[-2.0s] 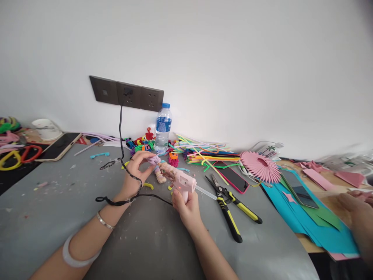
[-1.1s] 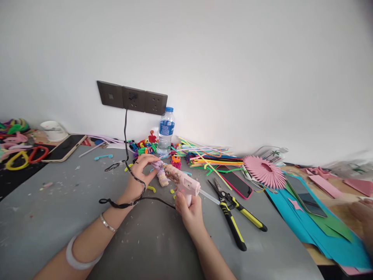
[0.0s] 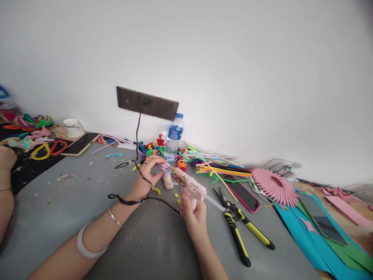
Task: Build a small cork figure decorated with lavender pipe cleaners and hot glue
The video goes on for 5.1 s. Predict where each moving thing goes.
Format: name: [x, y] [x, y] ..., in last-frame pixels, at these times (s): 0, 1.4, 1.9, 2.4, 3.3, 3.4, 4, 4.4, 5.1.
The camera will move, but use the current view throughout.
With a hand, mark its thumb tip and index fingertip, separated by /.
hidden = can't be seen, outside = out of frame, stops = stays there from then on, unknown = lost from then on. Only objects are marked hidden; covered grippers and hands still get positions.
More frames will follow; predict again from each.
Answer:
pink hot glue gun: [192, 187] [191, 172] [80, 151] [78, 176] [85, 177] stops
lavender pipe cleaner bundle: [165, 166] [164, 165] [172, 173] [169, 172] [163, 163] [164, 164] [175, 178] [174, 178] [170, 172]
lavender pipe cleaner spiral with tail: hidden hidden [183, 192] [183, 192] [184, 190] [185, 190] [183, 170] [177, 173] [183, 166]
left hand: [163, 168]/[166, 163] [168, 169]/[166, 163] [173, 180]/[174, 173] [170, 177]/[170, 171] [167, 168]/[163, 162] [168, 168]/[164, 163] [177, 185]/[176, 178] [176, 181]/[176, 175] [173, 176]/[169, 170]
right hand: [182, 195]/[177, 198] [191, 181]/[175, 184] [71, 172]/[75, 166] [89, 189]/[91, 167] [184, 192]/[185, 187] [183, 193]/[184, 190] [181, 169]/[183, 168] [181, 169]/[180, 173] [187, 165]/[188, 173]

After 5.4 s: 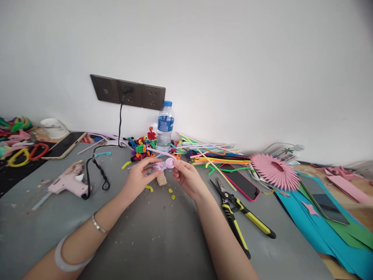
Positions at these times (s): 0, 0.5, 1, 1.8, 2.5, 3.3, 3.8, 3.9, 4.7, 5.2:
lavender pipe cleaner bundle: [159, 166] [156, 167] [155, 168] [156, 168] [156, 164] [155, 167] [150, 159] [147, 159] [153, 160] [155, 164]
lavender pipe cleaner spiral with tail: [170, 163] [167, 164] [162, 168] [161, 169] [162, 161] [167, 172] [160, 159] [158, 157] [165, 159] [168, 164]
left hand: [161, 171]/[161, 163] [160, 171]/[155, 166] [158, 170]/[153, 167] [159, 172]/[155, 168] [160, 169]/[157, 161] [158, 168]/[157, 159] [152, 164]/[150, 154] [150, 161]/[150, 152] [153, 164]/[150, 155] [157, 168]/[154, 159]
right hand: [174, 162]/[175, 169] [173, 162]/[172, 169] [167, 166]/[166, 173] [165, 167]/[167, 173] [175, 161]/[176, 161] [202, 151]/[197, 153] [193, 152]/[187, 155] [190, 153]/[186, 156] [170, 166]/[172, 161] [169, 168]/[169, 160]

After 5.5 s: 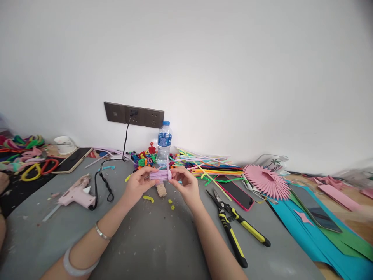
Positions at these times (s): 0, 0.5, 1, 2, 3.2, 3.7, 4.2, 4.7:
lavender pipe cleaner bundle: [159, 176] [156, 189] [164, 205] [163, 209] stops
lavender pipe cleaner spiral with tail: [169, 175] [161, 199] [164, 216] stops
left hand: [159, 180]/[156, 173] [157, 181]/[156, 181] [172, 214]/[166, 204] [170, 217]/[170, 217] [161, 178]/[163, 181] [160, 177]/[162, 183] [158, 176]/[163, 179] [161, 176]/[165, 177]
right hand: [169, 179]/[170, 172] [200, 165]/[192, 164] [200, 164]/[193, 164] [188, 167]/[190, 174] [161, 185]/[164, 179] [158, 188]/[160, 180] [158, 188]/[158, 181] [165, 179]/[165, 179]

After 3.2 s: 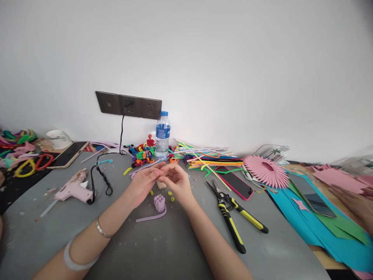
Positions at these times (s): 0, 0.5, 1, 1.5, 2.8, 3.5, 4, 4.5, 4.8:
left hand: [159, 171]/[162, 174] [158, 171]/[160, 176] [157, 169]/[162, 172] [159, 169]/[164, 170] [160, 172]/[166, 171] [160, 172]/[168, 171] [162, 172]/[168, 174] [163, 209]/[165, 203] [166, 209]/[167, 206]
right hand: [159, 179]/[163, 172] [156, 181]/[158, 173] [156, 182]/[157, 174] [164, 172]/[163, 172] [167, 170]/[168, 172] [168, 171]/[170, 172] [174, 166]/[173, 169] [186, 159]/[184, 166] [186, 160]/[182, 166]

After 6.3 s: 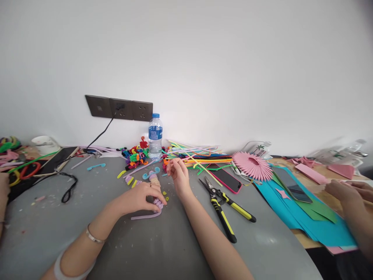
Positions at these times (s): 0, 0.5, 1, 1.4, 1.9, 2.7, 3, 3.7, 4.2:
lavender pipe cleaner bundle: [158, 204] [153, 191] [149, 179] [152, 184] [157, 195] [156, 193] [157, 176] [146, 164] [150, 167]
lavender pipe cleaner spiral with tail: [158, 211] [156, 200] [150, 182] [155, 192] [157, 203] [160, 202] [165, 177] [154, 160] [158, 163]
left hand: [162, 209]/[166, 206] [157, 187]/[156, 184] [150, 167]/[149, 170] [156, 176]/[153, 174] [160, 200]/[165, 195] [159, 186]/[160, 186] [155, 178]/[151, 175] [146, 167]/[137, 169] [148, 168]/[146, 167]
right hand: [174, 160]/[172, 165] [174, 160]/[173, 165] [174, 160]/[168, 164] [176, 159]/[171, 163] [178, 158]/[175, 162] [178, 158]/[176, 162] [178, 159]/[176, 162] [162, 170]/[160, 167] [166, 165]/[166, 163]

